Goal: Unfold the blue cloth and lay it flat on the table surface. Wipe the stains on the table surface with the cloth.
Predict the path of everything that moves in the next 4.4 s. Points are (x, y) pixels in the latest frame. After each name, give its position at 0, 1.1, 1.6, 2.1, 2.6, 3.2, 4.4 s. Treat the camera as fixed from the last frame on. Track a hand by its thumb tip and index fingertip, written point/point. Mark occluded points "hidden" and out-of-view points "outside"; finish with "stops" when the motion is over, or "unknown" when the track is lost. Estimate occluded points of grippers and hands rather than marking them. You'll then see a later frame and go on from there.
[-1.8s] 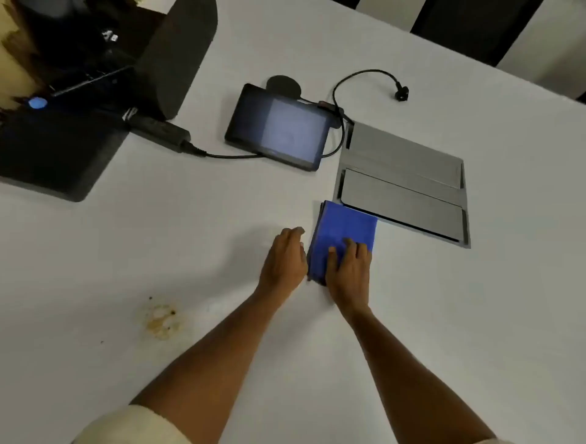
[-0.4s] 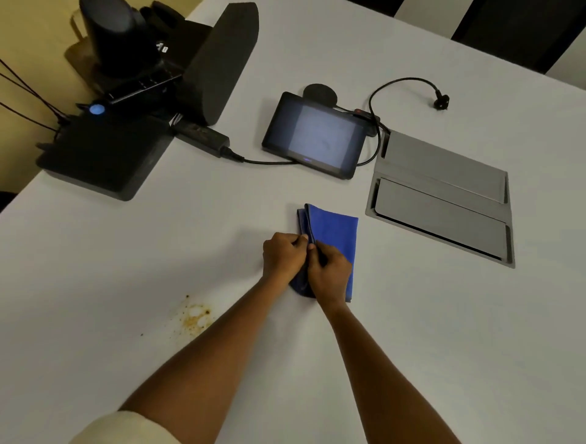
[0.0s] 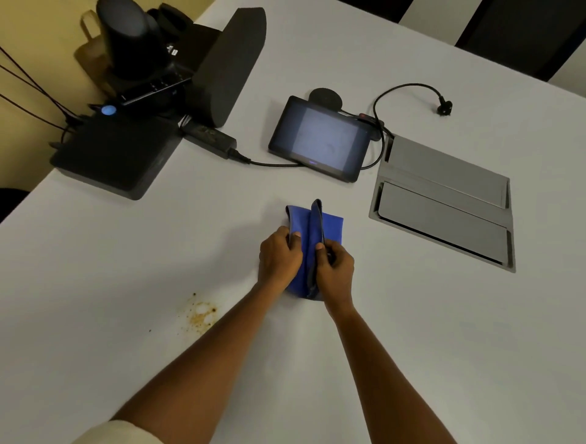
blue cloth: (313, 249) (228, 248) (229, 263) (229, 263) (206, 306) (164, 395) outside
left hand: (295, 231)/(294, 244) (166, 235)/(154, 248) (214, 249)/(212, 225) (213, 255)/(210, 225) (187, 296)/(184, 261) (145, 377)/(142, 334) (105, 440)/(119, 396)
right hand: (322, 246)/(316, 253) (281, 267)/(296, 275) (238, 252)/(246, 232) (233, 262)/(245, 229) (209, 304)/(226, 266) (169, 390)/(191, 338) outside/(148, 414)

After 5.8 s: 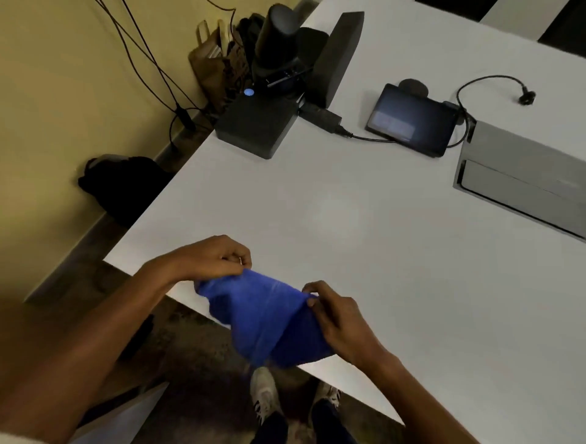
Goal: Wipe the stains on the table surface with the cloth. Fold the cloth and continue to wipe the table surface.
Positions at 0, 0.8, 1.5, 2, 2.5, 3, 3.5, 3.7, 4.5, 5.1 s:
blue cloth: (268, 316) (366, 227) (365, 233) (371, 230) (349, 222) (341, 224) (340, 225) (341, 224) (298, 278) (277, 378)
left hand: (237, 271)/(244, 279) (330, 190)/(325, 198) (327, 200)/(320, 197) (335, 205)/(323, 200) (336, 207)/(333, 218) (317, 207)/(305, 206) (270, 215)/(261, 199) (269, 217)/(262, 200) (269, 229)/(262, 211) (271, 231)/(264, 213)
right hand: (312, 296)/(301, 296) (424, 211)/(425, 208) (401, 235)/(415, 227) (413, 227)/(421, 220) (353, 222)/(350, 214) (346, 215)/(351, 202) (322, 220)/(349, 196) (322, 221)/(346, 200) (293, 279)/(290, 254) (272, 355)/(259, 351)

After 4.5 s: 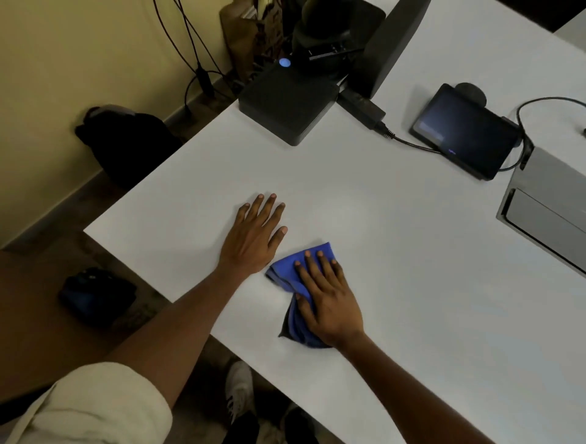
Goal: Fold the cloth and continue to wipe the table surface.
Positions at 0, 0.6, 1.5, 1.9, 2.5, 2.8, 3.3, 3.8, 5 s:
blue cloth: (307, 293) (266, 418) (428, 301) (431, 301) (318, 380) (289, 387) (422, 290) (427, 284) (499, 257)
left hand: (282, 229)/(278, 206) (284, 232)/(279, 208) (289, 233)/(278, 206) (295, 252)/(284, 223) (295, 253)/(285, 224) (296, 254)/(285, 223) (386, 258)/(382, 266) (428, 262)/(427, 257) (492, 231)/(481, 217)
right hand: (300, 293)/(302, 262) (264, 387)/(249, 379) (404, 299)/(418, 270) (411, 297)/(420, 269) (304, 402)/(293, 364) (286, 373)/(280, 382) (455, 275)/(421, 267) (448, 278)/(432, 287) (528, 254)/(528, 256)

